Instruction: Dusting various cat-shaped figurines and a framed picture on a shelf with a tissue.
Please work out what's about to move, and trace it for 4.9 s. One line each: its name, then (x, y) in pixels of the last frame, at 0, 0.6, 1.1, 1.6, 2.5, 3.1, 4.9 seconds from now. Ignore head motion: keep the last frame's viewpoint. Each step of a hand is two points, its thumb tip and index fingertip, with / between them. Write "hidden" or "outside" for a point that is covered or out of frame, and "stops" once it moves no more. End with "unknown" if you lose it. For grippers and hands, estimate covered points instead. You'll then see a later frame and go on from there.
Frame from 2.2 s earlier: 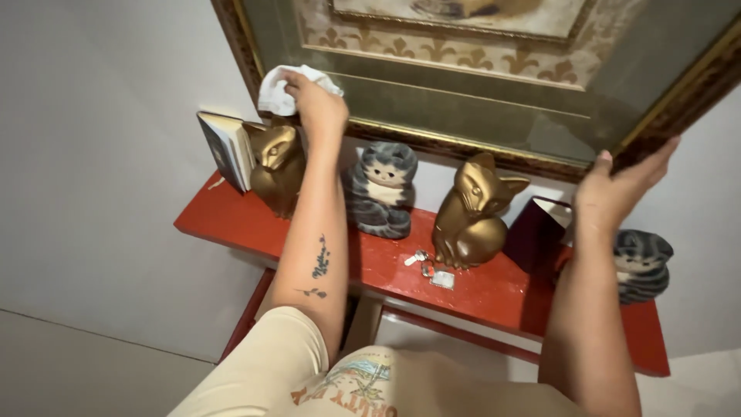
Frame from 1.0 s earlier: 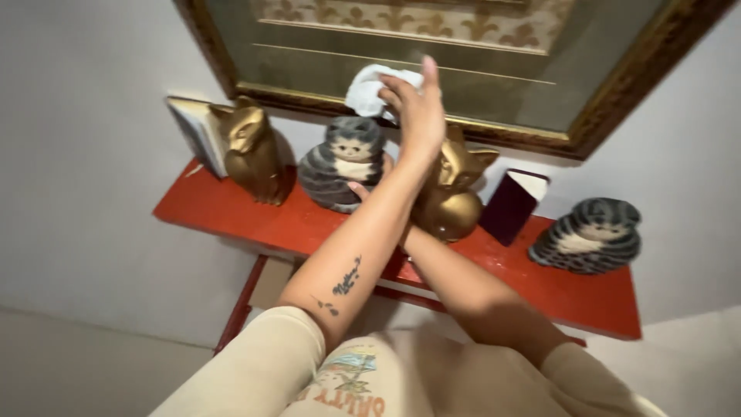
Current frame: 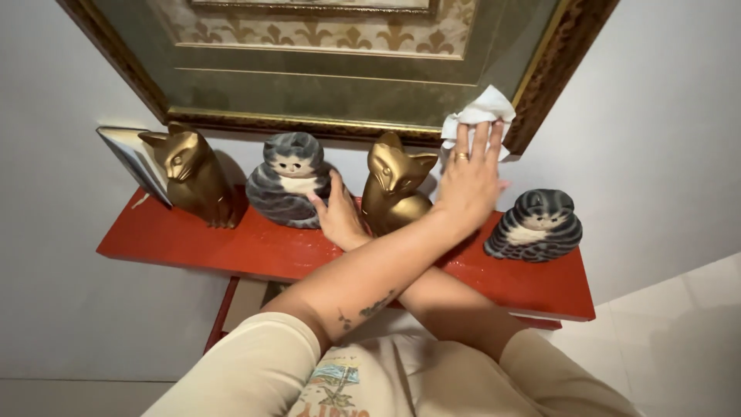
white tissue: (479, 118) (474, 113) (409, 113) (358, 86) (223, 18) outside outside
left hand: (511, 187)/(493, 125) (481, 143)/(482, 126) (407, 135)/(403, 132) (333, 82)/(335, 61) (241, 33)/outside outside outside
right hand: (311, 193)/(333, 168) (315, 189)/(338, 164) (322, 191)/(338, 168) (332, 190)/(352, 168) (307, 219)/(319, 185) (460, 102)/(584, 39) (470, 107)/(574, 60)

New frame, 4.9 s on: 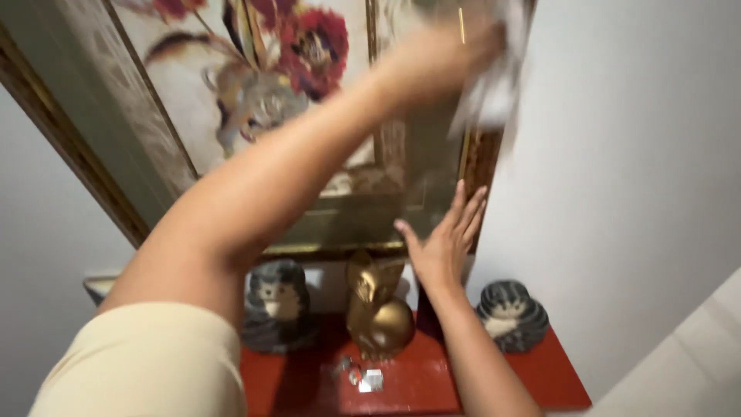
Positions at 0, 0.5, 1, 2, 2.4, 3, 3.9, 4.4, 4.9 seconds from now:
white tissue: (496, 72) (455, 175) (451, 219) (407, 220) (354, 257) (274, 274) (157, 356) (87, 301) (84, 265)
left hand: (458, 97)/(494, 87) (453, 207)/(454, 173) (439, 253)/(446, 227) (390, 233)/(383, 216) (334, 240)/(364, 237) (248, 288)/(260, 279) (144, 329)/(175, 316) (68, 291)/(69, 283) (31, 265)/(33, 260)
right hand: (400, 225)/(463, 187) (519, 217)/(514, 198) (516, 213)/(505, 192) (514, 210)/(509, 194) (447, 220)/(457, 206) (297, 261)/(296, 240) (147, 336)/(116, 321) (218, 285)/(211, 260) (185, 325)/(187, 277)

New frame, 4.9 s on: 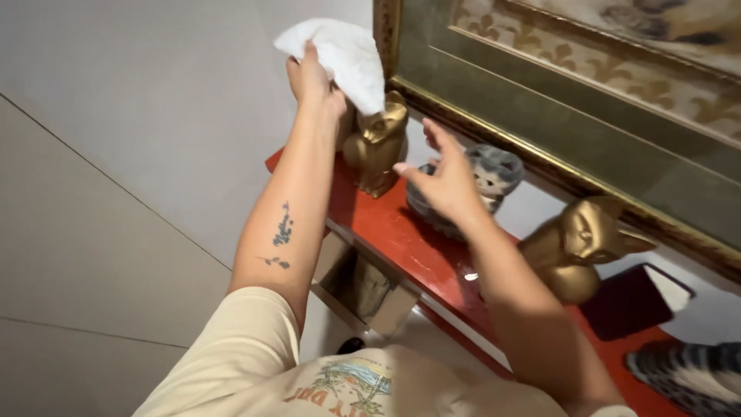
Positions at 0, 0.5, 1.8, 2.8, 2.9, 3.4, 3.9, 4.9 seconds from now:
white tissue: (340, 60) (329, 64) (425, 84) (339, 69) (324, 69) outside (359, 33) outside
gold cat figurine: (377, 144) (378, 140) (377, 168) (376, 160) (377, 154) (369, 146) (366, 140) (366, 140)
left hand: (308, 38)/(309, 33) (312, 44)/(309, 31) (408, 96)/(424, 85) (323, 39)/(337, 33) (302, 33)/(329, 34) outside (358, 48)/(366, 34) outside
right hand: (400, 170)/(422, 124) (352, 146)/(401, 121) (350, 170)/(389, 147) (348, 156)/(386, 134) (350, 151)/(387, 130) (343, 145)/(399, 113) (362, 139)/(386, 105) (338, 139)/(363, 74)

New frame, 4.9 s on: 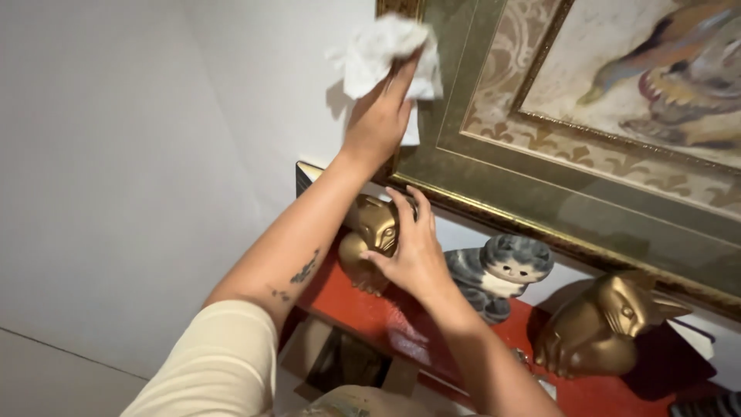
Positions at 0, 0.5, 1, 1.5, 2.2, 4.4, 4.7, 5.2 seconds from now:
white tissue: (387, 63) (400, 78) (414, 93) (428, 108) outside hidden outside outside
right hand: (366, 256)/(389, 188) (374, 245)/(391, 187) (368, 253)/(399, 180) (508, 212)/(564, 172) outside outside outside outside

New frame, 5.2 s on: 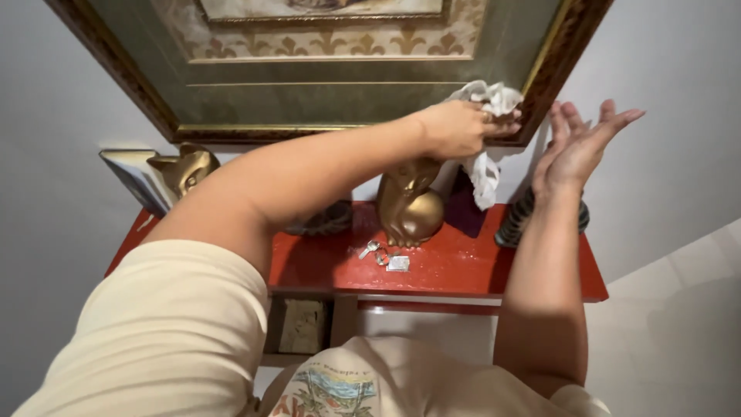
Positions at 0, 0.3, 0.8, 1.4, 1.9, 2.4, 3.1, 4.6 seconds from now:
white tissue: (486, 125) (472, 100) (341, 159) (273, 178) (250, 209) (215, 258) (77, 192) (270, 164)
gold cat figurine: (189, 176) (189, 176) (189, 176) (189, 176) (189, 176) (189, 176) (198, 202) (257, 261)
left hand: (474, 148)/(475, 142) (448, 86)/(461, 82) (318, 129)/(340, 120) (197, 145)/(249, 135) (210, 199)/(221, 176) (169, 216)/(219, 207) (46, 190)/(53, 172) (258, 157)/(263, 151)
right hand: (636, 123)/(607, 103) (564, 128)/(596, 103) (342, 170)/(379, 101) (294, 184)/(297, 152) (286, 168)/(279, 144) (182, 233)/(172, 217) (171, 237)/(193, 170) (225, 282)/(247, 234)

